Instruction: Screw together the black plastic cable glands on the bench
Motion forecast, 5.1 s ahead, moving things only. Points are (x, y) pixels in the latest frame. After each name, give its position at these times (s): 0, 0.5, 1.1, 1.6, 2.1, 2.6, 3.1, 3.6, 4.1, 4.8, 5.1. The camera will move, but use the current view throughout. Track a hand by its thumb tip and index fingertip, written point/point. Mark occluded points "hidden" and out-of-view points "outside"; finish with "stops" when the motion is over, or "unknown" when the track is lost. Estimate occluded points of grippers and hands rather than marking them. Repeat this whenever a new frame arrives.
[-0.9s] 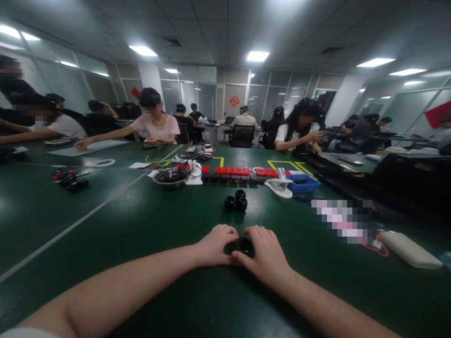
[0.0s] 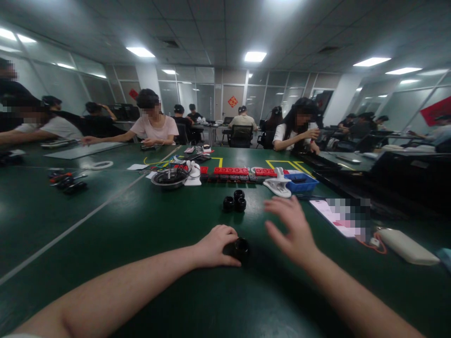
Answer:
black plastic cable gland: (240, 249) (241, 247) (246, 241) (255, 237) (259, 236) (260, 237) (254, 240) (246, 245) (237, 248) stops
smartphone with lit screen: (337, 218) (340, 233) (342, 245) (352, 261) (357, 255) (359, 250) (340, 225) (335, 221) stops

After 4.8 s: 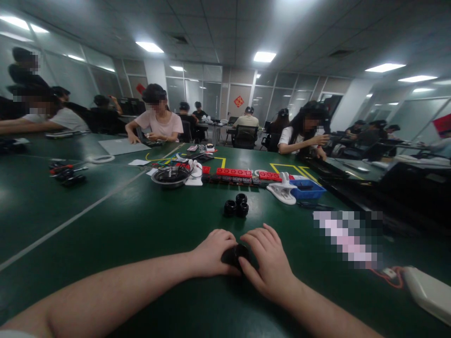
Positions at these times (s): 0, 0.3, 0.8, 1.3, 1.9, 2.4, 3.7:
right hand: (316, 259)/(310, 244) (304, 257)/(310, 248) (320, 268)/(299, 256) (315, 252)/(315, 238) (306, 258)/(311, 249) (314, 277)/(301, 267) (312, 260)/(309, 248)

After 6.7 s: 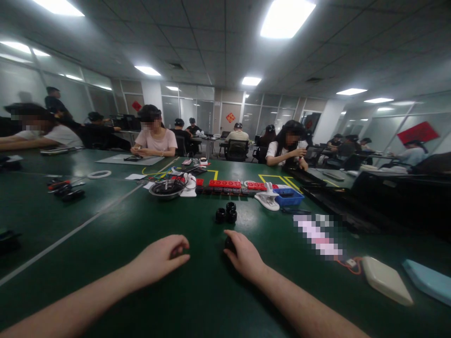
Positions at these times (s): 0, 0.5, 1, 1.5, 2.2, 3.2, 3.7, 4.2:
black plastic cable gland: (230, 245) (241, 238) (238, 240) (234, 239) (237, 241) (239, 235) (238, 237) (234, 241)
beige power bank: (386, 280) (386, 280) (381, 268) (376, 257) stops
left hand: (253, 257)/(252, 250) (303, 261)/(303, 231) (303, 258)/(300, 237) (305, 254)/(297, 235) (297, 250)/(295, 235) (296, 250)/(294, 236) (293, 247)/(296, 233) (297, 252)/(298, 236)
right hand: (298, 250)/(294, 230) (421, 241)/(437, 240) unknown

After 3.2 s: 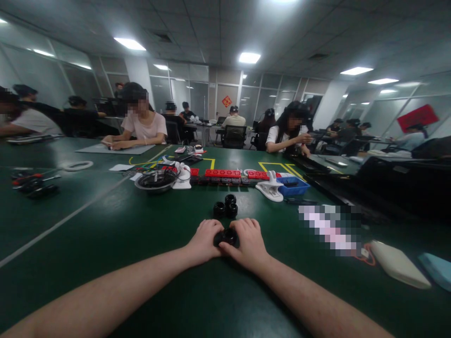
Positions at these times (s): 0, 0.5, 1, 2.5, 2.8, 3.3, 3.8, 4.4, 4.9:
black plastic cable gland: (228, 238) (226, 241) (222, 246) (221, 246) (225, 244) (226, 243) (220, 247) (227, 242) (224, 245)
right hand: (293, 240)/(301, 227) (298, 248)/(292, 233) (296, 253)/(292, 250) (296, 254)/(295, 257) (302, 235)/(302, 218) (299, 239)/(296, 230) (291, 258)/(290, 257) (295, 239)/(301, 229) (300, 245)/(291, 234)

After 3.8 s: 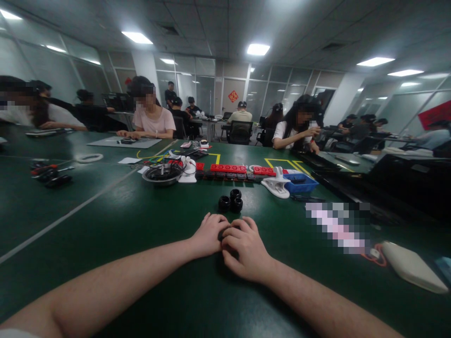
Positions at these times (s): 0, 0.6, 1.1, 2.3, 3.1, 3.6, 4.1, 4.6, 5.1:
left hand: (297, 239)/(302, 227) (304, 245)/(301, 227) (298, 241)/(302, 226) (304, 242)/(299, 231) (296, 240)/(298, 230) (305, 245)/(300, 228) (298, 241)/(298, 230) (301, 242)/(299, 228) (303, 242)/(300, 229)
right hand: (295, 251)/(294, 249) (300, 232)/(306, 222) (305, 238)/(296, 227) (301, 232)/(304, 223) (299, 243)/(295, 242) (305, 225)/(308, 218) (300, 236)/(301, 224) (295, 244)/(292, 225) (298, 247)/(290, 223)

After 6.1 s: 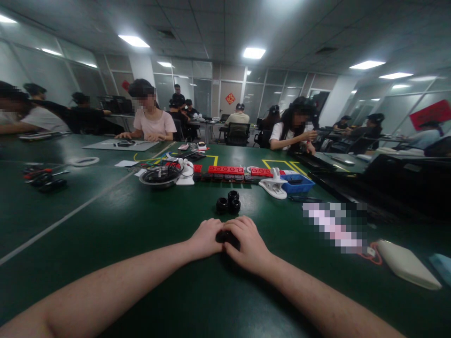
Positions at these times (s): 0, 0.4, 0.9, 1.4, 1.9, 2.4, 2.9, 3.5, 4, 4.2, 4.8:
right hand: (301, 242)/(292, 231) (299, 242)/(292, 226) (298, 234)/(303, 225) (301, 241)/(294, 228) (299, 243)/(291, 233) (298, 238)/(297, 221) (301, 237)/(299, 227) (299, 244)/(293, 234) (300, 242)/(297, 240) (302, 228)/(304, 220) (304, 237)/(295, 227)

